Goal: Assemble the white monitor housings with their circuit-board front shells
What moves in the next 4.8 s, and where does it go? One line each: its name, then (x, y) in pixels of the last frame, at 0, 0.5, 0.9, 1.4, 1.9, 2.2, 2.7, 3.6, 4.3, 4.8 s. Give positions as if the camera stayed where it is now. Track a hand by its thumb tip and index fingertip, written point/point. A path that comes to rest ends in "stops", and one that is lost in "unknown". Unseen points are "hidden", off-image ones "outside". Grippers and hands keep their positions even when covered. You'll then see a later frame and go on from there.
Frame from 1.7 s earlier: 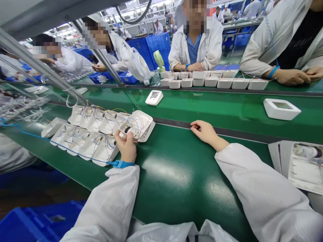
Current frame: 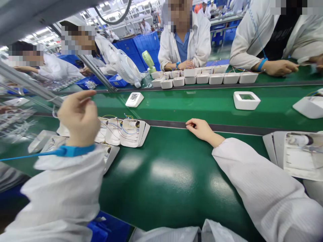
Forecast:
left hand: (100, 105)/(101, 94) (208, 154)/(214, 148) (204, 149)/(208, 144) stops
right hand: (188, 126)/(186, 126) (205, 120)/(203, 127) (202, 131)/(199, 132) (202, 132)/(199, 132) (202, 132)/(199, 132) (202, 132)/(199, 132) (203, 132)/(199, 132) (203, 132)/(199, 132) (202, 132)/(199, 132) (200, 130)/(200, 131)

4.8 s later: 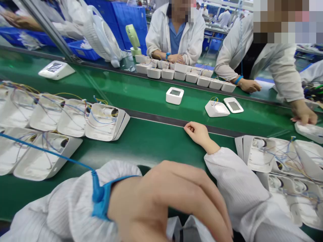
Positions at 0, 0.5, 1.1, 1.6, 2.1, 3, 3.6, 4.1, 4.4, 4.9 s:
white monitor housing with wires: (217, 109) (217, 109) (217, 109) (197, 105) (177, 126) (186, 146) stops
white front shell with display and circuit board: (234, 105) (234, 105) (234, 105) (234, 105) (234, 105) (199, 99) hidden hidden hidden hidden
right hand: (186, 128)/(185, 129) (186, 128)/(186, 129) (194, 116)/(197, 107) (192, 116)/(196, 108) (191, 119)/(195, 125) (196, 106)/(198, 102) (187, 123)/(184, 119) (195, 146)/(195, 145) (183, 134)/(181, 135) (181, 131)/(179, 128)

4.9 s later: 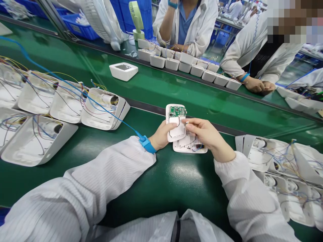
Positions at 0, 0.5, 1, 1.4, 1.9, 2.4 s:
white front shell with display and circuit board: (176, 122) (179, 125) (180, 127) stops
left hand: (178, 124)/(184, 119) (179, 130)/(186, 122) (180, 134)/(185, 125) (181, 135)/(185, 128) stops
right hand: (185, 125)/(183, 122) (189, 122)/(191, 124) (184, 124)/(185, 126) stops

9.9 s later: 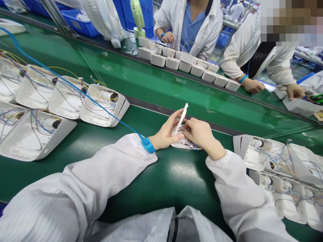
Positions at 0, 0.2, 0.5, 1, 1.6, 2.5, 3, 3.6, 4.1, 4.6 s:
white front shell with display and circuit board: (180, 120) (180, 120) (179, 119) (180, 119) (182, 120) (184, 121) (180, 119) (186, 124) (189, 135) (188, 138)
left hand: (183, 137)/(184, 110) (183, 138)/(184, 110) (182, 137)/(182, 109) (182, 135)/(183, 111) (184, 135)/(188, 113) (184, 137)/(189, 113) (182, 132)/(186, 113) (189, 141)/(190, 115) (183, 151)/(197, 127) (183, 156)/(196, 131)
right hand: (182, 130)/(186, 130) (182, 125)/(184, 127) (182, 126)/(182, 126) (182, 125)/(181, 126) (183, 126)/(181, 128) (182, 127)/(180, 129) (190, 136)/(189, 137) (187, 130)/(183, 131) (191, 130)/(191, 134) (187, 122)/(185, 120)

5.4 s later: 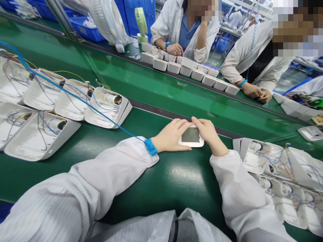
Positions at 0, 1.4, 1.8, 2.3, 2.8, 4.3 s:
white monitor housing with wires: (191, 138) (188, 139) (189, 140) (192, 118) (186, 125) (180, 130)
white front shell with display and circuit board: (191, 135) (188, 137) (189, 138) (190, 121) (187, 130) (185, 129)
left hand: (191, 148)/(192, 124) (186, 127)/(188, 127) (187, 130)/(189, 127) (178, 116)/(179, 113) (187, 134)/(185, 113) (185, 134)/(183, 112)
right hand: (192, 118)/(193, 128) (190, 119)/(192, 125) (191, 119)/(192, 126) (196, 116)/(200, 108) (182, 133)/(184, 113) unknown

